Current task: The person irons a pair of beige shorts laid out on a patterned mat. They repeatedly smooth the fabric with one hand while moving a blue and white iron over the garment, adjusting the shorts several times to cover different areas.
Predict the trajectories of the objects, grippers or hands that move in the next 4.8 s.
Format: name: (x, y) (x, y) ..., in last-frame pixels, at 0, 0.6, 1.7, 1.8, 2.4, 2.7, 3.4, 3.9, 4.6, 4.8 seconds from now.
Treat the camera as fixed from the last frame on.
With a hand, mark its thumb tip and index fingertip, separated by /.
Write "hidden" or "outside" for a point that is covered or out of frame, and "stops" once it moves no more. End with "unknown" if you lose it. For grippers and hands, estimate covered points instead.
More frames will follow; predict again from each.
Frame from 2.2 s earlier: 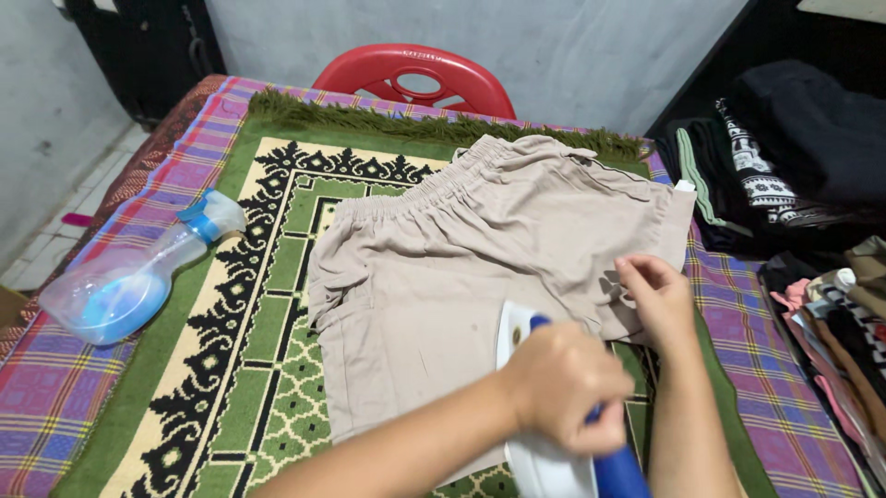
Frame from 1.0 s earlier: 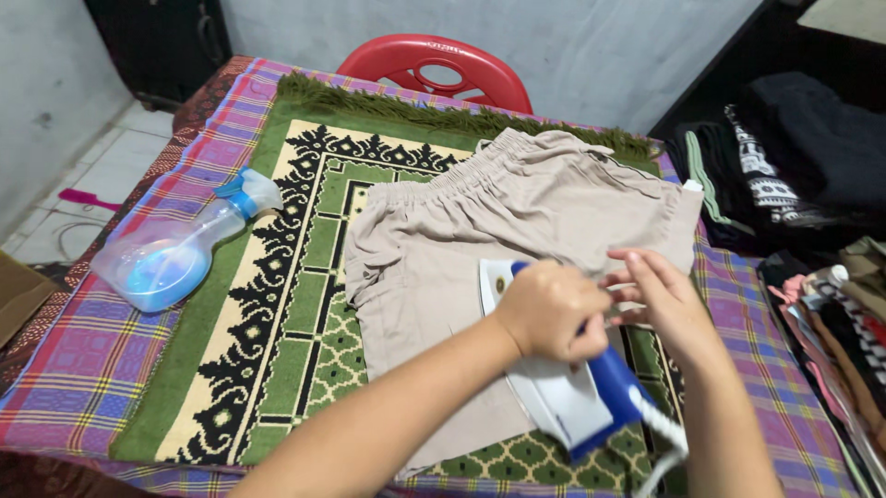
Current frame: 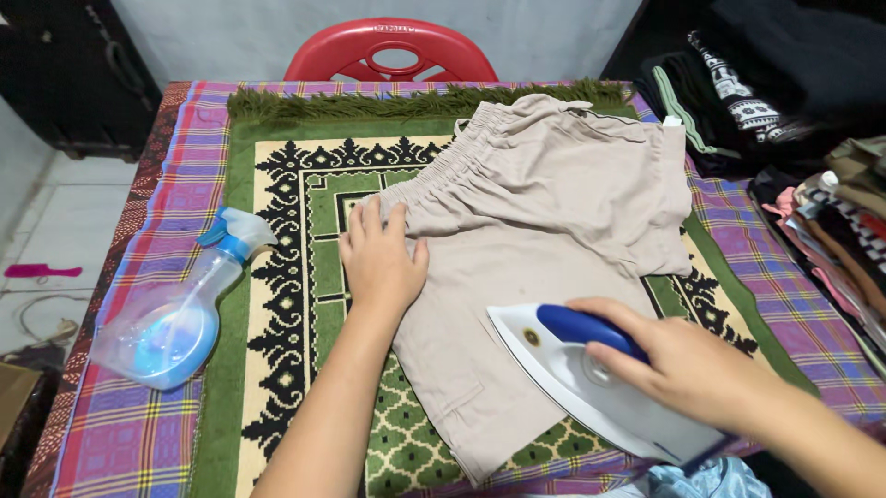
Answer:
blue and white iron: (609, 379) (525, 292) (554, 384) (569, 412) (526, 330) (569, 415) (535, 338) (563, 331) (629, 374) (601, 323)
right hand: (585, 355)/(567, 303) (468, 247)/(509, 243) (497, 336)/(530, 318) (520, 367)/(559, 351) (466, 286)/(504, 275) (514, 373)/(557, 359) (477, 287)/(513, 276) (515, 276)/(560, 275) (580, 317)/(622, 310) (557, 267)/(599, 269)

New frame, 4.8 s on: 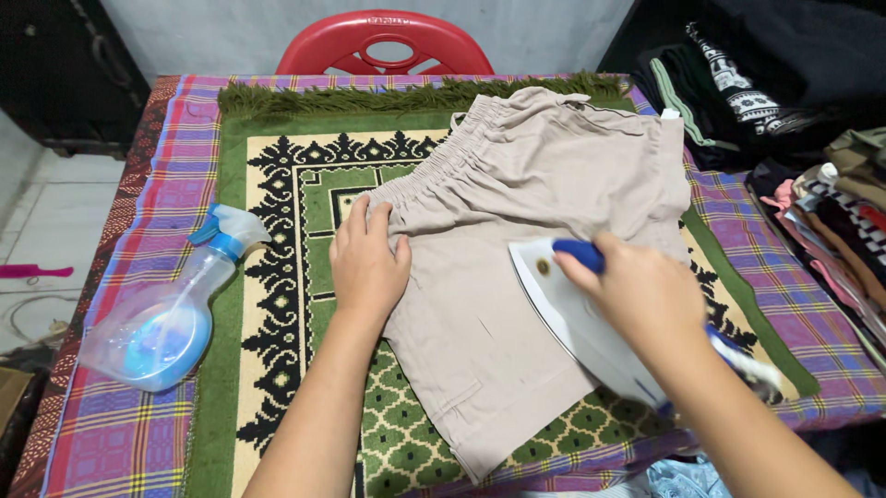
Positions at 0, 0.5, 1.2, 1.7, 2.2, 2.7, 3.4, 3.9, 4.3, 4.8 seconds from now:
blue and white iron: (602, 318) (621, 335) (610, 300) (582, 337) (542, 315) (509, 337) (547, 390) (502, 305) (562, 402) (521, 306)
right hand: (559, 262)/(601, 263) (579, 279)/(618, 271) (563, 240)/(604, 236) (534, 288)/(574, 274) (497, 275)/(529, 261) (462, 286)/(507, 281) (499, 341)/(545, 329) (449, 249)/(490, 245) (512, 355)/(554, 342) (459, 257)/(498, 253)

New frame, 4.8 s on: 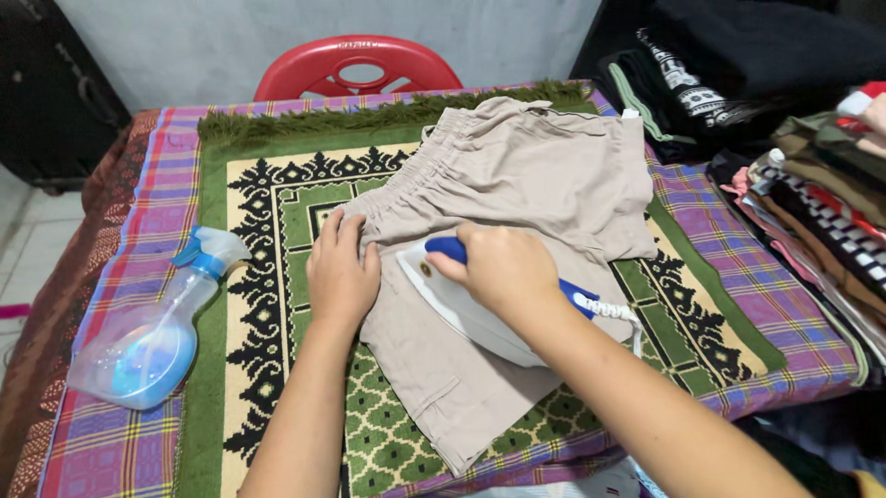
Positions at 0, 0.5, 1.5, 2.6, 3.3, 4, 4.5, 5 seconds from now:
blue and white iron: (485, 297) (575, 352) (714, 342) (764, 306) stops
beige shorts: (493, 235) (493, 235) (493, 235) (521, 263) (536, 267) (526, 263) (520, 265) (511, 266)
left hand: (373, 247)/(359, 218) (375, 250)/(360, 220) (377, 247)/(361, 219) (438, 468)/(442, 446) (424, 216)/(409, 207) (411, 197)/(388, 197) (379, 235)/(361, 222) (374, 246)/(360, 223)
right hand: (429, 258)/(467, 252) (524, 311)/(568, 301) (687, 295)/(718, 266) (617, 308)/(623, 285) (491, 347)/(519, 284) (491, 370)/(503, 303) (701, 272)/(725, 238) (775, 246)/(764, 269)

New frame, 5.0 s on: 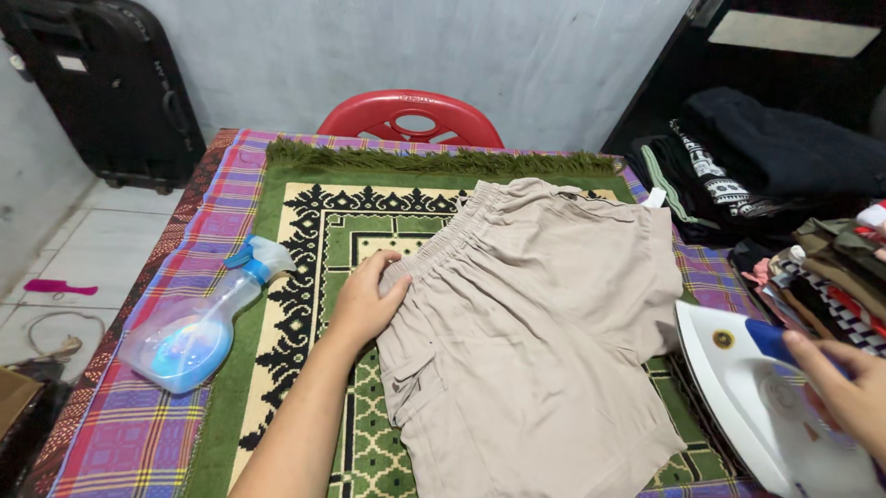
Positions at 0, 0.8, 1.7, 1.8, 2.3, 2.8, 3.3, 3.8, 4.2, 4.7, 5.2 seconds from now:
blue and white iron: (775, 398) (546, 317) (555, 332) (539, 319) (595, 405) (529, 345) (565, 377) (540, 359) (545, 378) (551, 402) (482, 351)
left hand: (407, 280)/(397, 256) (399, 268)/(395, 248) (395, 266)/(392, 252) (402, 269)/(392, 250) (407, 281)/(394, 253) (403, 278)/(390, 251) (404, 278)/(391, 252) (399, 276)/(385, 251) (404, 277)/(390, 254) (397, 275)/(386, 250) (392, 271)/(382, 248)
right hand: (795, 341)/(783, 363) (514, 268)/(535, 271) (527, 276)/(552, 285) (511, 264)/(535, 274) (568, 351)/(587, 353) (501, 293)/(528, 296) (545, 320)/(571, 331) (514, 301)/(545, 314) (523, 321)/(549, 328) (523, 349)/(546, 351) (451, 299)/(485, 311)

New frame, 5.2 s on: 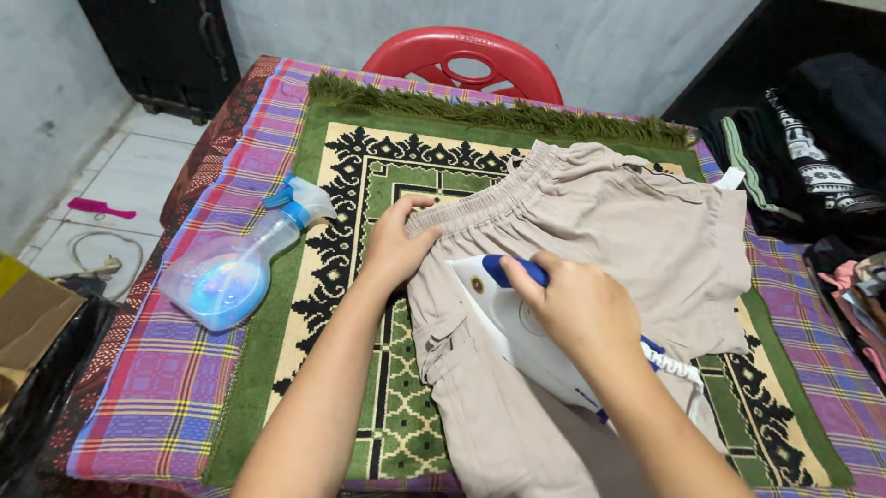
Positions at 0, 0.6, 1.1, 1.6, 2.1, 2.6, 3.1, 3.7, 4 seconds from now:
blue and white iron: (537, 329) (593, 379) (571, 356) (572, 343) (588, 401) (543, 336) (611, 400) (571, 339) (595, 405)
left hand: (438, 229)/(428, 203) (440, 230)/(431, 204) (437, 230)/(427, 203) (441, 230)/(432, 205) (456, 248)/(449, 227) (454, 301)/(465, 292) (459, 316)/(460, 309) (460, 314)/(459, 307) (461, 297)/(460, 291)
right hand: (507, 269)/(539, 284) (579, 318)/(603, 320) (551, 296)/(578, 301) (551, 280)/(578, 287) (561, 342)/(590, 348) (513, 275)/(546, 290) (599, 343)/(616, 348) (555, 275)/(582, 288) (571, 341)/(599, 347)

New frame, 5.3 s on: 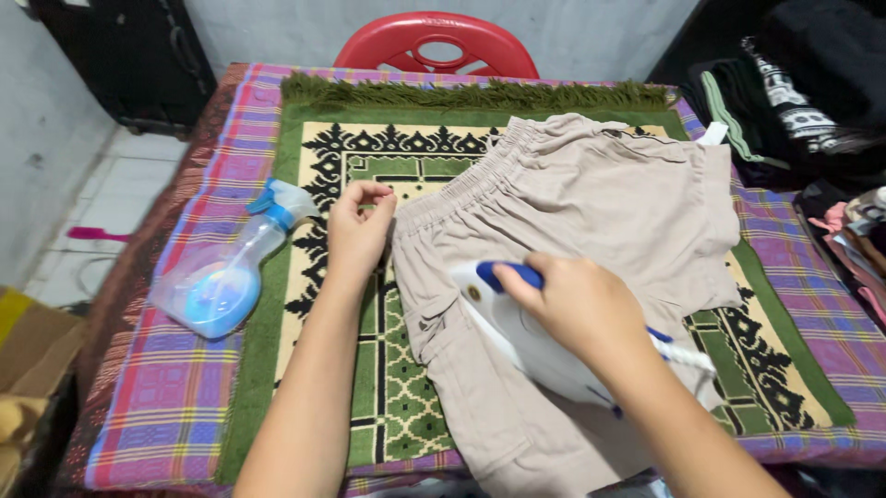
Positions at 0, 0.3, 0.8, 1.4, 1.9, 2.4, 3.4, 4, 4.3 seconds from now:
blue and white iron: (543, 332) (547, 337) (634, 386) (549, 400) (562, 408) (542, 379) (531, 353) (602, 375) (547, 316)
beige shorts: (556, 268) (563, 271) (570, 283) (561, 289) (558, 285) (561, 284) (563, 282) (555, 275) (562, 283)
left hand: (394, 196)/(391, 192) (429, 287)/(423, 276) (410, 328)/(405, 314) (406, 329)/(396, 321) (396, 330)/(389, 316) (415, 336)/(406, 315) stops
right hand: (501, 277)/(529, 278) (503, 279)/(529, 279) (620, 321)/(626, 319) (514, 342)/(544, 339) (527, 355)/(556, 347) (505, 319)/(539, 325) (493, 298)/(530, 302) (578, 321)/(609, 322) (514, 254)/(548, 259)

